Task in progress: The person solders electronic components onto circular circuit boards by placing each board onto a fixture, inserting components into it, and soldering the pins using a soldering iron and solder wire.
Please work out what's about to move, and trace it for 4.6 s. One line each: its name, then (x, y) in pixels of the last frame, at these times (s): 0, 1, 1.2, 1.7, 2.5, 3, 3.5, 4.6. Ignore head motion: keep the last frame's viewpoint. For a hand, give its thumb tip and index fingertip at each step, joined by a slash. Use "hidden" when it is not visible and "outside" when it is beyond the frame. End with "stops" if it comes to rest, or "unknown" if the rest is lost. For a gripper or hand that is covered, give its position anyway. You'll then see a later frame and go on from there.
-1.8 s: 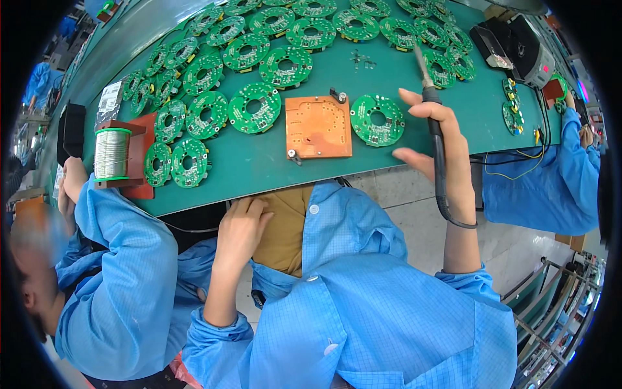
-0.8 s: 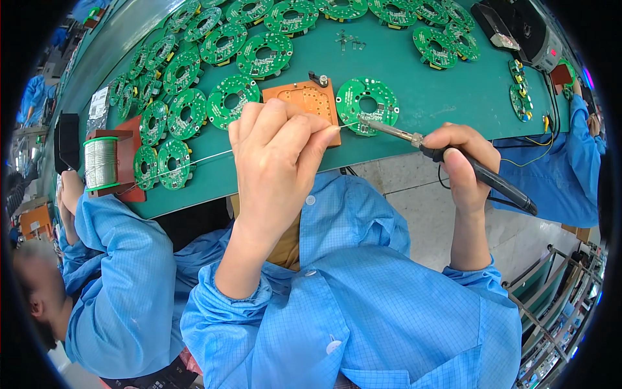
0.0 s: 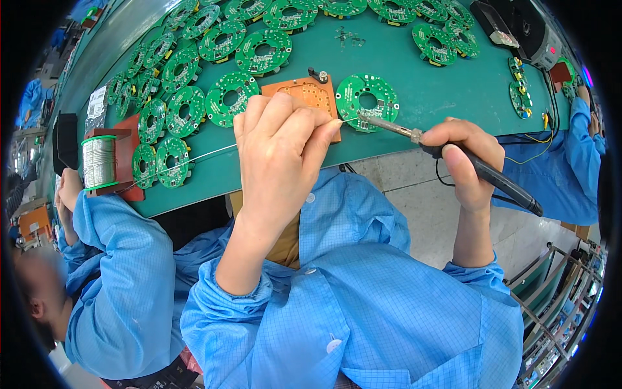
black-handled soldering iron: (447, 151) (454, 157) (453, 157) (448, 161) (463, 163) (449, 166) (446, 169) (483, 128)
silver solder wire strand: (219, 151) (218, 154) (218, 152) (219, 151) (212, 170) (222, 161) (223, 158) (182, 217)
left hand: (332, 128)/(323, 129) (332, 133)/(325, 134) (336, 133)/(325, 134) (339, 135)/(327, 133) (334, 163)/(325, 160) (340, 139)/(330, 138) (342, 134)/(332, 135) (336, 194)/(324, 175)
right hand: (447, 154)/(429, 136) (461, 156)/(442, 137) (460, 156)/(440, 138) (457, 163)/(437, 144) (473, 164)/(453, 144) (452, 169)/(437, 149) (448, 173)/(434, 153) (484, 143)/(472, 109)

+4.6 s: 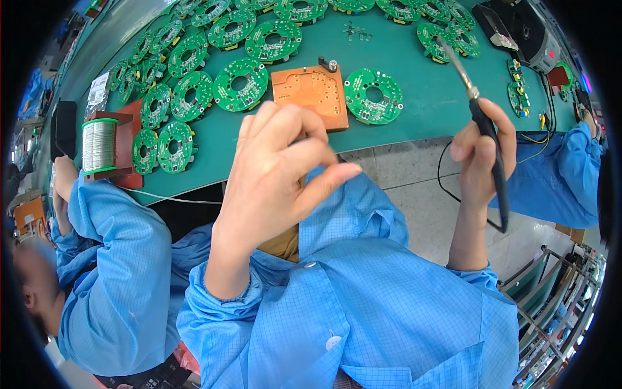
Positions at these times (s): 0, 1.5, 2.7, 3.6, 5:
black-handled soldering iron: (483, 122) (478, 110) (539, 113) (538, 88) (454, 109)
round green circuit board: (373, 96) (390, 116) (508, 77) (515, 62) (495, 56)
round green circuit board: (518, 99) (518, 99) hidden hidden (424, 102)
left hand: (342, 181)/(332, 162) (376, 152)/(381, 91) (355, 147)/(388, 141) (347, 171)/(377, 158) (360, 218)/(367, 196)
right hand: (485, 135)/(473, 104) (422, 132)/(456, 110) (517, 89)/(531, 87) (519, 73)/(529, 74) (422, 124)/(438, 112)

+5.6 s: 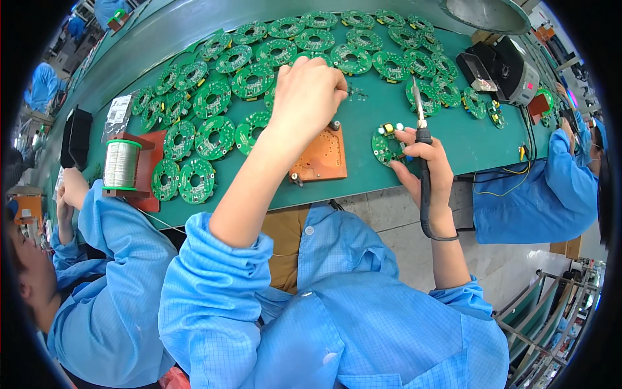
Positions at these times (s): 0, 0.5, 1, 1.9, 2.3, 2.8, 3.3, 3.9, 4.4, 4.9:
black-handled soldering iron: (424, 147) (420, 150) (420, 150) (423, 146) (432, 146) (431, 139) (360, 122) (365, 127) (362, 130) (362, 135)
round green circuit board: (392, 145) (391, 147) (391, 146) (392, 146) (393, 146) (394, 144) (332, 145) (321, 148) stops
left hand: (338, 93)/(337, 90) (343, 91)/(341, 88) (341, 93)/(338, 90) (300, 165)/(302, 159) (297, 174)/(300, 161) (302, 197)/(303, 162) (305, 136)/(298, 112) (303, 152)/(303, 124) (303, 161)/(294, 132) (303, 157)/(300, 132)
right hand: (394, 162)/(408, 149) (394, 162)/(407, 151) (395, 163)/(406, 152) (397, 160)/(408, 150) (401, 159)/(417, 145) (401, 155)/(418, 131) (344, 145)/(345, 123) (335, 156)/(342, 129) (335, 154)/(341, 131) (340, 155)/(342, 137)

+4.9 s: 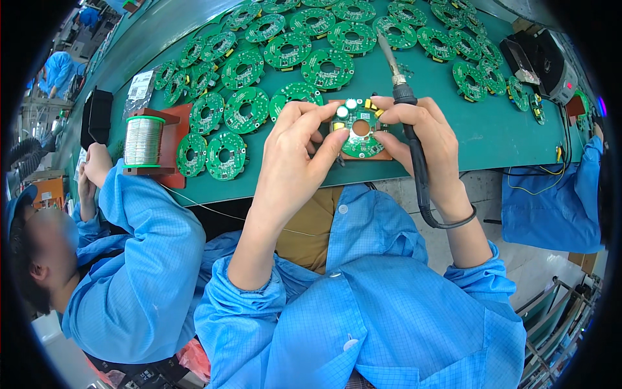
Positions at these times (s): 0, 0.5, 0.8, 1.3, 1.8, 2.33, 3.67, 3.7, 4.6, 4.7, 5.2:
black-handled soldering iron: (407, 114) (392, 111) (390, 112) (391, 111) (404, 90) (532, 130) (523, 119) (523, 120) (412, 153) (413, 154) (449, 123)
silver solder wire strand: (231, 217) (231, 217) (231, 217) (231, 217) (231, 217) hidden hidden hidden (229, 230) (229, 230) (317, 168)
left hand: (341, 133)/(339, 106) (342, 131)/(337, 106) (337, 135)/(333, 112) (343, 156)/(341, 145) (372, 153)/(359, 115) (332, 246)/(336, 228) unknown
right hand: (382, 134)/(386, 114) (377, 130)/(376, 107) (370, 130)/(373, 107) (372, 130)/(377, 107) (379, 97)/(384, 79) (518, 89)/(518, 71) (512, 92)/(516, 74) (511, 95)/(516, 77) (382, 185)/(399, 170) (384, 188)/(401, 175) (424, 159)/(436, 132)

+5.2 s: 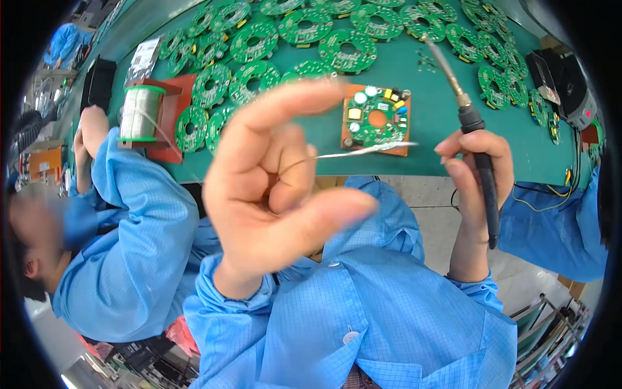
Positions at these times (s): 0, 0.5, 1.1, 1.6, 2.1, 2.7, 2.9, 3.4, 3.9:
black-handled soldering iron: (473, 131) (475, 142) (470, 160) (456, 175) (454, 172) (458, 162) stops
silver solder wire strand: (326, 156) (354, 143) (331, 155) (227, 200) (234, 205) stops
right hand: (442, 164)/(459, 139) (451, 172)/(465, 153) (477, 204)/(468, 148) (451, 178)/(441, 164) (452, 179)/(439, 168) (453, 173)/(439, 164) stops

